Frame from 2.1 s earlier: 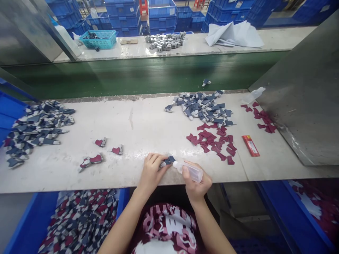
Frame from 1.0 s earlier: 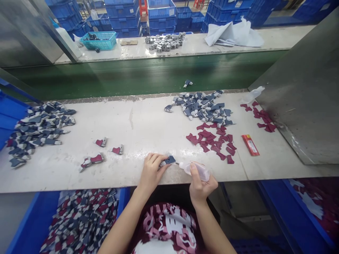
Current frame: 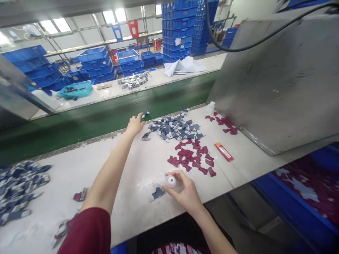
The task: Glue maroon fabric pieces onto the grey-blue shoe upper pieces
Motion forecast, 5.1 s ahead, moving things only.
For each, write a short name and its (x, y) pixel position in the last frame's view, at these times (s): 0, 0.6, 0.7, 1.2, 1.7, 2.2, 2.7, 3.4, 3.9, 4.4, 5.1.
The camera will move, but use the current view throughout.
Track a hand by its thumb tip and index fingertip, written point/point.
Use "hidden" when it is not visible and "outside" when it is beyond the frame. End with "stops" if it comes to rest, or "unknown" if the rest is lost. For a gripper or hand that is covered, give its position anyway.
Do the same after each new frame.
grey-blue shoe upper piece: (157, 193) (157, 193) (157, 193) (157, 193) (155, 199) (161, 214) (161, 217) (165, 227) (164, 229) (163, 223) (164, 224)
grey-blue shoe upper piece: (145, 114) (148, 123) (148, 125) hidden hidden hidden hidden hidden hidden hidden hidden
maroon fabric piece: hidden hidden hidden hidden (195, 166) (166, 212) (166, 216) hidden hidden hidden (169, 218)
left hand: (145, 123)/(144, 118) (148, 126)/(149, 127) (148, 136)/(150, 135) (154, 197)/(154, 190) (154, 204)/(155, 196) (164, 219)/(164, 204) (167, 220)/(164, 207) (173, 233)/(168, 216) (171, 233)/(162, 211) (168, 227)/(160, 208) (167, 225)/(167, 208)
right hand: (164, 188)/(168, 177) (186, 158)/(189, 154) (184, 160)/(187, 155) (184, 158)/(183, 156) (193, 167)/(191, 166) (170, 214)/(171, 212) (171, 218)/(169, 220) (174, 225)/(169, 216) (172, 223)/(166, 214) (170, 220)/(165, 209) (172, 218)/(171, 214)

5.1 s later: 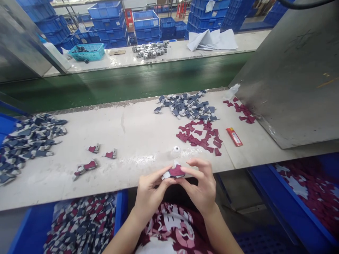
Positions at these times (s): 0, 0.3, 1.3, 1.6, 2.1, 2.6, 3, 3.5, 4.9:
clear plastic glue bottle: (176, 152) (176, 152) (176, 152) (176, 152) (180, 151) (189, 168) (198, 162) (201, 162) (187, 164)
grey-blue shoe upper piece: (173, 174) (172, 175) (162, 172) (114, 168) (111, 167) (108, 165) stops
grey-blue shoe upper piece: (157, 111) (157, 111) (157, 111) (157, 111) (157, 111) (158, 123) (159, 139) (161, 151) (164, 161)
maroon fabric piece: (176, 171) (175, 172) (164, 174) (116, 167) (111, 166) (106, 164) stops
left hand: (172, 177)/(174, 166) (176, 178)/(175, 170) (166, 178)/(163, 168) (116, 172)/(116, 166) (127, 135)/(128, 126) (161, 126)/(159, 123) (162, 146)/(164, 138) (171, 166)/(162, 151) (165, 163)/(162, 162)
right hand: (178, 174)/(179, 169) (177, 173)/(172, 175) (170, 176)/(164, 166) (175, 169)/(171, 162) (167, 161)/(166, 150) (178, 166)/(186, 157) (190, 161)/(193, 154) (192, 161)/(195, 155) (180, 160)/(180, 159)

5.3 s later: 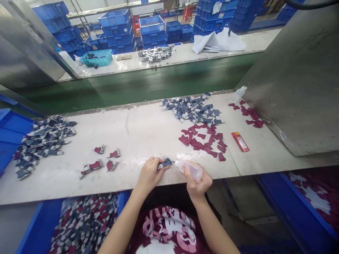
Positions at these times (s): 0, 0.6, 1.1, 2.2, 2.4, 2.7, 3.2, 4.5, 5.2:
clear plastic glue bottle: (191, 169) (185, 170) (183, 169) (185, 148) (167, 140) stops
grey-blue shoe upper piece: (165, 164) (164, 164) (164, 163) (162, 161) (160, 158) (158, 159) (169, 163) (177, 173) (181, 177)
maroon fabric piece: hidden hidden hidden hidden hidden hidden (209, 175) (180, 175) hidden
left hand: (167, 166)/(164, 164) (167, 165)/(164, 164) (166, 165)/(164, 164) (165, 163)/(163, 161) (162, 161)/(160, 158) (159, 162)/(156, 159) (171, 167)/(167, 160) (183, 176)/(179, 169) (184, 184)/(179, 169)
right hand: (185, 165)/(185, 164) (180, 166)/(180, 165) (178, 166)/(178, 165) (178, 152)/(190, 150) (164, 148)/(171, 134) (203, 155)/(207, 145) (215, 180)/(207, 173) (185, 175)/(184, 169) (186, 178)/(182, 172)

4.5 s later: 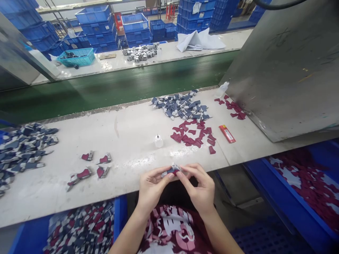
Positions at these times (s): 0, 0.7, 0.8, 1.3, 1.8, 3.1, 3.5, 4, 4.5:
grey-blue shoe upper piece: (171, 171) (174, 176) (174, 176) (174, 175) (180, 170) (171, 173) (169, 174) (168, 174) (113, 162)
maroon fabric piece: (174, 173) hidden hidden hidden hidden (173, 175) (172, 175) (139, 167) (116, 161)
left hand: (176, 174)/(173, 167) (178, 182)/(172, 167) (179, 183)/(173, 168) (177, 182)/(171, 169) (174, 182)/(180, 171) (174, 177)/(170, 168) (172, 179)/(169, 169) (170, 179)/(167, 171) (112, 164)/(110, 159)
right hand: (179, 172)/(178, 166) (180, 176)/(175, 170) (179, 175)/(176, 169) (177, 175)/(174, 169) (179, 171)/(175, 170) (175, 179)/(172, 173) (175, 177)/(167, 172) (172, 175)/(166, 170) (156, 165)/(155, 155)

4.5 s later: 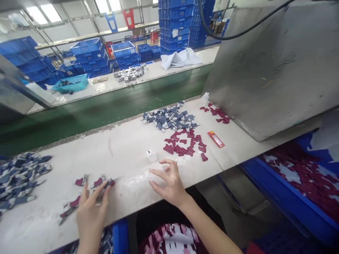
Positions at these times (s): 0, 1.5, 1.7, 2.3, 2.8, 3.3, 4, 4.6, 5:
clear plastic glue bottle: (151, 155) (183, 165) (178, 178) (173, 175) (175, 173) (178, 177) (168, 177) (174, 176) (182, 175)
grey-blue shoe upper piece: hidden (150, 161) (152, 173) stops
maroon fabric piece: (111, 183) (105, 180) (105, 180) hidden hidden hidden hidden hidden hidden
left hand: (107, 186)/(105, 181) (150, 163)/(150, 160) (149, 176)/(150, 171) (151, 177)/(153, 172) stops
right hand: (151, 181)/(148, 171) (178, 166)/(177, 159) (171, 176)/(171, 172) (167, 172)/(167, 170) (169, 171)/(169, 168) (174, 174)/(172, 172) (164, 175)/(163, 172) (171, 172)/(170, 173) (178, 170)/(179, 169)

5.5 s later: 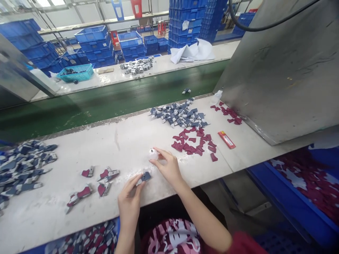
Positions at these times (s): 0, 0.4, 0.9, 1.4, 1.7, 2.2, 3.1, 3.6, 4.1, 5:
grey-blue shoe upper piece: (144, 177) (148, 176) (161, 172) (165, 176) (165, 177) (169, 180) (168, 181) (169, 187) stops
maroon fabric piece: (177, 146) (178, 147) (174, 163) (168, 176) (169, 177) hidden hidden hidden hidden hidden
left hand: (144, 182)/(143, 175) (148, 178)/(146, 172) (163, 176)/(160, 168) (169, 180)/(165, 170) (169, 181)/(165, 173) (172, 184)/(168, 177) (170, 185)/(162, 172) (171, 193)/(163, 178) (170, 196)/(162, 181) (166, 195)/(162, 189)
right hand: (151, 160)/(152, 147) (176, 149)/(180, 146) (175, 163)/(174, 163) (171, 177)/(170, 174) (173, 180)/(170, 178) (173, 180)/(170, 173) (174, 181)/(169, 177) (176, 187)/(170, 181) (174, 188)/(167, 181) (172, 188)/(165, 183)

